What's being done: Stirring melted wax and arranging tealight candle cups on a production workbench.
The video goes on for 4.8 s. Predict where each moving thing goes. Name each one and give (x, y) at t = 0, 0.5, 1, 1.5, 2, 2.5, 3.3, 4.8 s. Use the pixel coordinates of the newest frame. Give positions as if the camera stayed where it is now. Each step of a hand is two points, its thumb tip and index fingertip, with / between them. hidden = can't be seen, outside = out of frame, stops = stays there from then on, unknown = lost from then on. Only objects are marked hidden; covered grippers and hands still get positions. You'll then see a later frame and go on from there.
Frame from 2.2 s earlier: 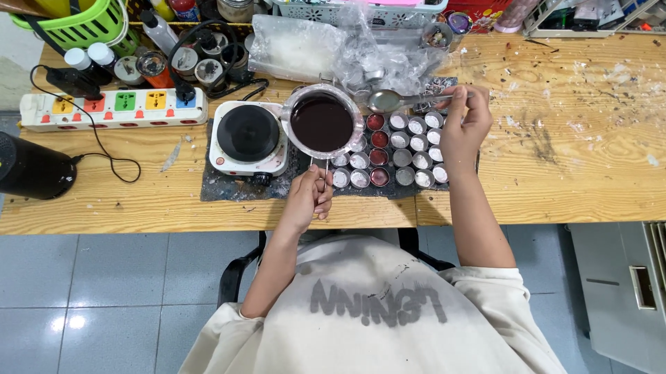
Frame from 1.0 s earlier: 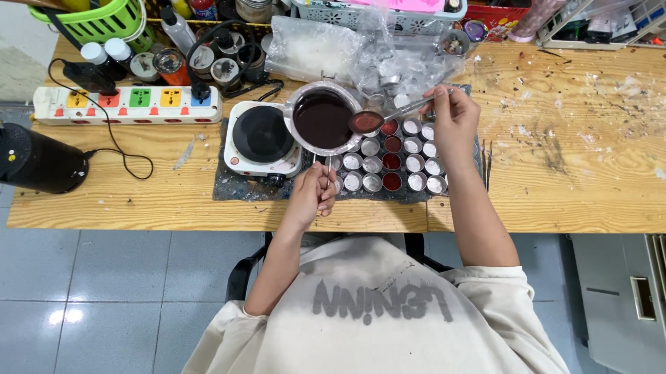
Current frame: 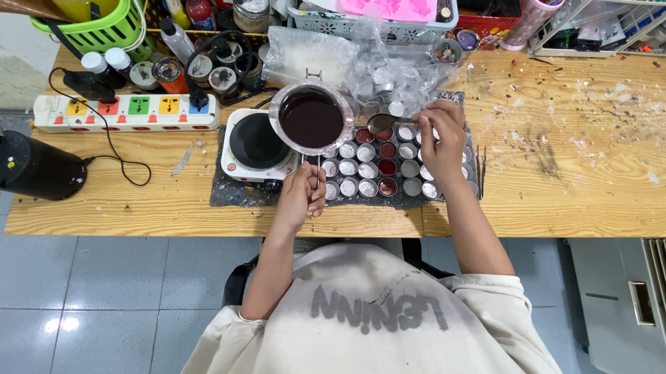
metal wax melting pot: (311, 117) (328, 123) (332, 125) (314, 122) (315, 121) (317, 120) (326, 124) (317, 122)
metal spoon: (400, 121) (383, 114) (374, 124) (399, 115) (399, 119) (398, 110) (361, 127) (406, 126)
left hand: (303, 161)/(321, 181) (319, 166)/(334, 186) (322, 169)/(336, 188) (307, 165)/(324, 183) (307, 164)/(324, 182) (308, 164)/(324, 183) (316, 167)/(331, 187) (310, 165)/(327, 184)
right hand: (421, 115)/(417, 119) (428, 102)/(416, 105) (421, 99)/(409, 106) (447, 95)/(435, 101) (437, 105)/(428, 109) (451, 98)/(438, 101) (405, 101)/(393, 108) (449, 120)/(440, 123)

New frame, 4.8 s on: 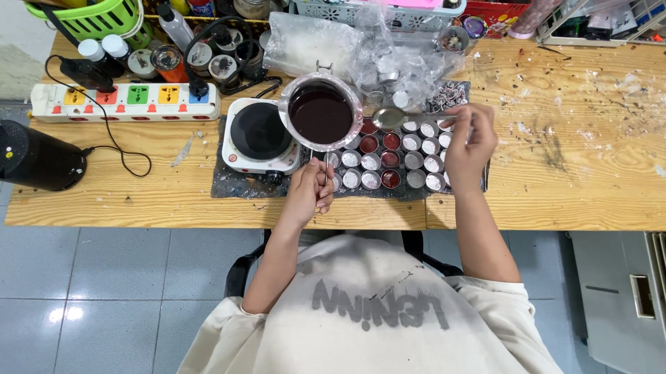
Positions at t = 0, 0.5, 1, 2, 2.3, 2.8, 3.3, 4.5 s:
metal wax melting pot: (321, 113) (333, 117) (325, 114) (328, 114) (362, 121) (403, 131) (417, 134) (413, 129)
metal spoon: (412, 117) (373, 119) (391, 116) (419, 119) (437, 117) (432, 146) (470, 148) (476, 134)
left hand: (313, 158)/(329, 177) (323, 162)/(338, 182) (317, 160)/(334, 179) (318, 159)/(333, 179) (346, 162)/(359, 183) (382, 169)/(391, 193) (395, 171)/(402, 195) (391, 168)/(399, 190)
right hand: (458, 112)/(448, 115) (408, 106)/(399, 111) (445, 93)/(432, 100) (473, 111)/(461, 114) (499, 113)/(483, 115) (482, 129)/(470, 135) (535, 135)/(517, 138) (533, 138)/(515, 141)

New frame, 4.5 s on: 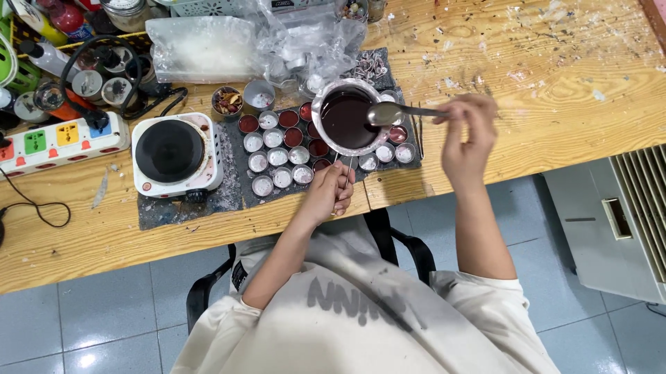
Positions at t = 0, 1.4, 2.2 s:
metal wax melting pot: (350, 117) (327, 113) (345, 114)
metal spoon: (406, 111) (421, 115) (396, 106)
left hand: (337, 161)/(351, 182) (318, 159)/(333, 179) (332, 158)/(346, 179)
right hand: (460, 104)/(446, 111) (466, 96)/(454, 103) (439, 96)/(428, 102)

